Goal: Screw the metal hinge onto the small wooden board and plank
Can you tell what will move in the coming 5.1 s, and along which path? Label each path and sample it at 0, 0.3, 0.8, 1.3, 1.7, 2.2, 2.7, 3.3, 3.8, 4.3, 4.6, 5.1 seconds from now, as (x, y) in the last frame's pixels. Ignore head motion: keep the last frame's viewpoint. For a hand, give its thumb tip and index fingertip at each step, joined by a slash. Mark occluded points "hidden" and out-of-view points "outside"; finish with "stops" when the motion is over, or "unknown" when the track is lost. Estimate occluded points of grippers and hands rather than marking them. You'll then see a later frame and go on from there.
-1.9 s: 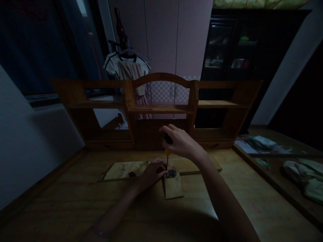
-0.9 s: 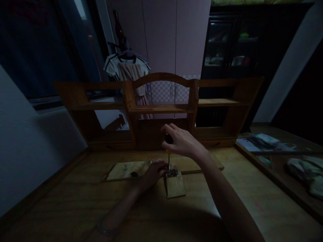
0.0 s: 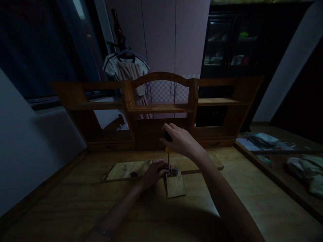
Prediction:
yellow and black screwdriver: (168, 149) (168, 150) (168, 150) (169, 146) (179, 133) (204, 125) (204, 135) (195, 140) (183, 147) (180, 149) stops
small metal screw: hidden hidden hidden (168, 167) (165, 163) hidden hidden hidden (157, 159) stops
left hand: (168, 171)/(171, 168) (168, 171)/(171, 167) (168, 170)/(171, 165) (167, 167)/(169, 165) (166, 164)/(165, 159) (157, 156)/(161, 151) (163, 151)/(165, 151) (175, 169)/(177, 168) stops
right hand: (163, 139)/(165, 132) (164, 141)/(162, 133) (163, 142)/(163, 132) (167, 137)/(165, 129) (182, 123)/(180, 114) (212, 113)/(211, 101) (210, 121)/(206, 110) (199, 128)/(194, 118) (186, 139)/(184, 134) (181, 141)/(180, 135) stops

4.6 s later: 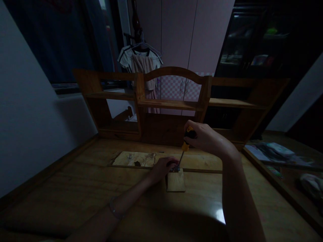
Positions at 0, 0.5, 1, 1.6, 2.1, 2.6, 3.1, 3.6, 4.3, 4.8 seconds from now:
right hand: (187, 138)/(187, 132) (187, 138)/(187, 132) (187, 137)/(187, 130) (187, 138)/(186, 132) (183, 137)/(185, 131) (180, 135)/(185, 130) (181, 136)/(187, 131) (183, 139)/(189, 134) (182, 136)/(190, 133) (186, 139)/(185, 134)

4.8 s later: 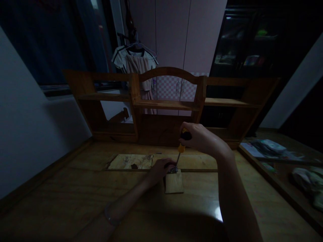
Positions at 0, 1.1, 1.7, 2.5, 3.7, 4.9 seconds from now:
right hand: (182, 140)/(182, 134) (179, 134)/(180, 131) (176, 134)/(180, 128) (177, 133)/(181, 130) (176, 136)/(178, 130) (175, 137)/(176, 129)

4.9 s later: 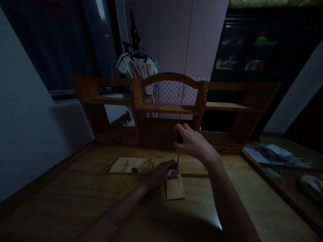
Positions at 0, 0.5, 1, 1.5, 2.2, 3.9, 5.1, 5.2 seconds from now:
yellow and black screwdriver: (179, 150) (178, 150) (179, 150) (177, 146) (195, 131) (209, 133) (171, 153) (169, 153)
left hand: (176, 171)/(178, 170) (176, 172)/(177, 169) (176, 171)/(177, 169) (175, 167)/(176, 165) (162, 154)/(164, 153) (116, 150)/(112, 151) (171, 177)/(168, 174) (171, 177)/(168, 175)
right hand: (176, 141)/(177, 133) (171, 139)/(176, 132) (175, 137)/(175, 132) (175, 135)/(174, 127) (200, 119)/(202, 110) (214, 118)/(219, 107) (172, 143)/(169, 138) (171, 144)/(168, 138)

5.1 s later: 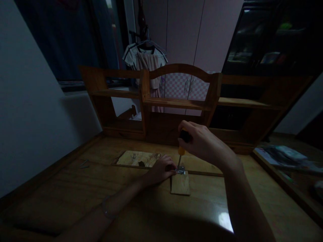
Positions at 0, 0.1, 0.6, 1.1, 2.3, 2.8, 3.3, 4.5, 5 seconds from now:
right hand: (183, 139)/(180, 133) (182, 140)/(179, 134) (179, 139)/(178, 133) (181, 139)/(180, 134) (179, 141)/(176, 132) (179, 141)/(177, 133) (176, 139)/(179, 134) (180, 142)/(178, 135) (176, 141)/(176, 132)

